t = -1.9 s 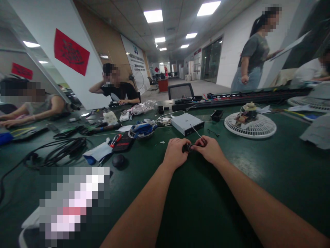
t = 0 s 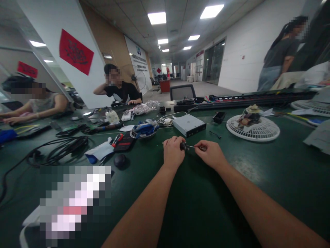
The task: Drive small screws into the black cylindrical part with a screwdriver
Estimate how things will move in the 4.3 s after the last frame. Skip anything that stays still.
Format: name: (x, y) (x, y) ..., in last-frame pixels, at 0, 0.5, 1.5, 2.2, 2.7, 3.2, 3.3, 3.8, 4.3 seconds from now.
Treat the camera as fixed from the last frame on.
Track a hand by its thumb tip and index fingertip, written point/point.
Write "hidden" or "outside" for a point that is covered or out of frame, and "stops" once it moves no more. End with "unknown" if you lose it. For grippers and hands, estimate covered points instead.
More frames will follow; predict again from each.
black cylindrical part: (182, 145) (181, 143) (187, 147) (189, 149) (188, 150) (191, 176) (184, 195) (161, 211) (162, 213)
small screwdriver with amber handle: (198, 147) (198, 143) (205, 139) (208, 141) (204, 141) (202, 162) (205, 170) (197, 208) (200, 220)
small round metal insert: (186, 147) (189, 152) (197, 145) (194, 148) hidden hidden hidden (169, 211) (170, 211)
left hand: (181, 147)/(185, 144) (183, 145)/(184, 140) (191, 151)/(191, 146) (192, 152)/(193, 145) (193, 155)/(196, 147) (189, 185)/(193, 175) (184, 202)/(188, 190) (164, 221)/(166, 206) (165, 222)/(168, 207)
right hand: (197, 148)/(194, 148) (197, 144)/(197, 143) (198, 143)/(205, 148) (196, 148)/(206, 147) (195, 150)/(204, 149) (195, 172)/(205, 173) (200, 180)/(205, 179) (197, 214)/(196, 214) (202, 226)/(202, 230)

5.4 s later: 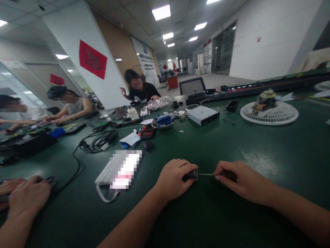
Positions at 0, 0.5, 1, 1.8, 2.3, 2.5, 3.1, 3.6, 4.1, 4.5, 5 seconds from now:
black cylindrical part: (191, 176) (193, 175) (190, 171) (188, 166) (192, 170) (194, 186) (203, 187) (202, 181) (188, 166) (192, 172) (192, 170)
small screwdriver with amber handle: (217, 175) (217, 176) (216, 170) (214, 175) (218, 165) (221, 166) (225, 170) (218, 169) (220, 168) (221, 172) (221, 174)
small round metal insert: hidden hidden (201, 179) hidden hidden hidden hidden (211, 183) (195, 166) (200, 172) (199, 169)
left hand: (196, 181)/(199, 170) (197, 181)/(200, 168) (196, 178)/(197, 165) (187, 174)/(191, 160) (196, 177)/(189, 178) (194, 172)/(187, 182) (213, 201)/(198, 192) (207, 191)/(198, 185) (192, 171)/(187, 168) (196, 177)/(191, 172) (196, 176)/(190, 171)
right hand: (217, 179)/(218, 181) (216, 178)/(216, 181) (216, 174)/(215, 175) (218, 185)/(213, 185) (220, 177)/(215, 176) (218, 177)/(223, 178) (217, 187)/(231, 182) (217, 179)/(222, 183) (221, 171)/(220, 172) (221, 176)/(221, 177) (221, 178)/(221, 179)

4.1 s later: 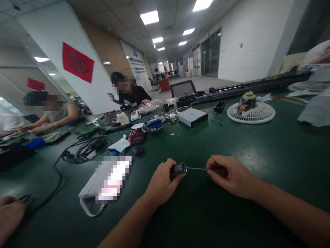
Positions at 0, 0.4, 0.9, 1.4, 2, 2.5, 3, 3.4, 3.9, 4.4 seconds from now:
black cylindrical part: (178, 169) (182, 175) (182, 173) (182, 172) (182, 171) (184, 171) (185, 174) (189, 179) (190, 179) (194, 180)
small round metal insert: (184, 169) (189, 175) (188, 172) (193, 175) (199, 178) (199, 178) (197, 176) (197, 179) (198, 179) hidden
left hand: (182, 174)/(178, 171) (186, 180)/(181, 175) (185, 179)/(181, 175) (186, 179)/(180, 175) (185, 177)/(180, 174) (186, 176)/(182, 174) (187, 180)/(185, 176) (192, 186)/(190, 183) (192, 187)/(191, 183) (196, 187)/(192, 182)
right hand: (209, 173)/(208, 173) (209, 177)/(209, 179) (209, 179)/(209, 181) (208, 177)/(207, 178) (206, 178)/(206, 183) (207, 172)/(202, 170) (203, 181)/(208, 183) (203, 180)/(218, 179) (203, 179)/(219, 179) (203, 178)/(212, 176)

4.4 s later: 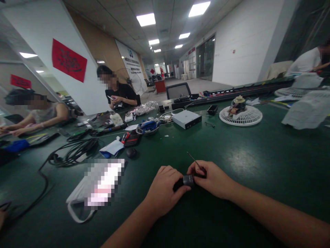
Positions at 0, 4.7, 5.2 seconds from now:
black cylindrical part: (186, 181) (175, 164) (175, 164)
small screwdriver with amber handle: (199, 166) (206, 155) (206, 155)

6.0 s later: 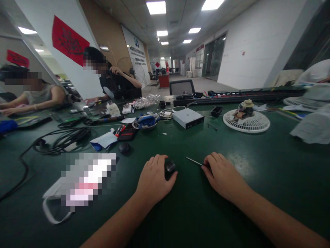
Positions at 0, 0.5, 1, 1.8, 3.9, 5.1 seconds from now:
black cylindrical part: (170, 167) (170, 173) (172, 177) (174, 180) (169, 171) (183, 195)
small screwdriver with amber handle: (202, 165) (201, 171) (202, 179) (204, 182) (196, 166) (196, 166)
small round metal insert: hidden (175, 170) (178, 174) (184, 181) (190, 186) (188, 190)
left hand: (175, 170)/(170, 159) (173, 176)/(176, 166) (174, 180)/(178, 171) (174, 182)/(180, 172) (171, 175)/(173, 164) (184, 198)/(190, 189)
right hand: (204, 166)/(205, 167) (202, 173)/(201, 172) (200, 180)/(201, 181) (199, 180)/(202, 183) (190, 229)/(175, 231) (189, 192)/(191, 189)

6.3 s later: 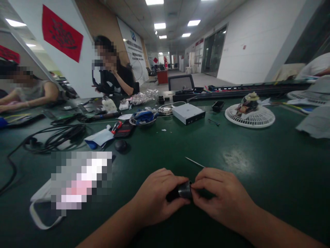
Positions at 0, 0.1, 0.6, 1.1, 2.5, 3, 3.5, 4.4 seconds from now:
black cylindrical part: (181, 192) (181, 191) (181, 191) (183, 198) (162, 169) (167, 175) (168, 178) (170, 178)
small screwdriver with amber handle: (201, 165) (201, 165) (201, 165) (201, 165) (195, 168) (194, 177) (195, 175) (197, 175)
small round metal insert: (191, 189) (191, 189) (190, 191) hidden (166, 168) (173, 174) (173, 176) (174, 178)
left hand: (188, 203)/(190, 183) (188, 204)/(190, 184) (187, 203)/(191, 185) (186, 201)/(195, 194) (164, 172)/(164, 164) (168, 178)/(170, 172) (169, 181)/(172, 174) (170, 184)/(174, 175)
right hand: (194, 190)/(192, 192) (195, 191)/(192, 193) (195, 193)/(193, 192) (191, 197)/(190, 193) (201, 172)/(197, 170) (199, 178)/(191, 177) (199, 176)/(195, 177) (199, 175)/(194, 175)

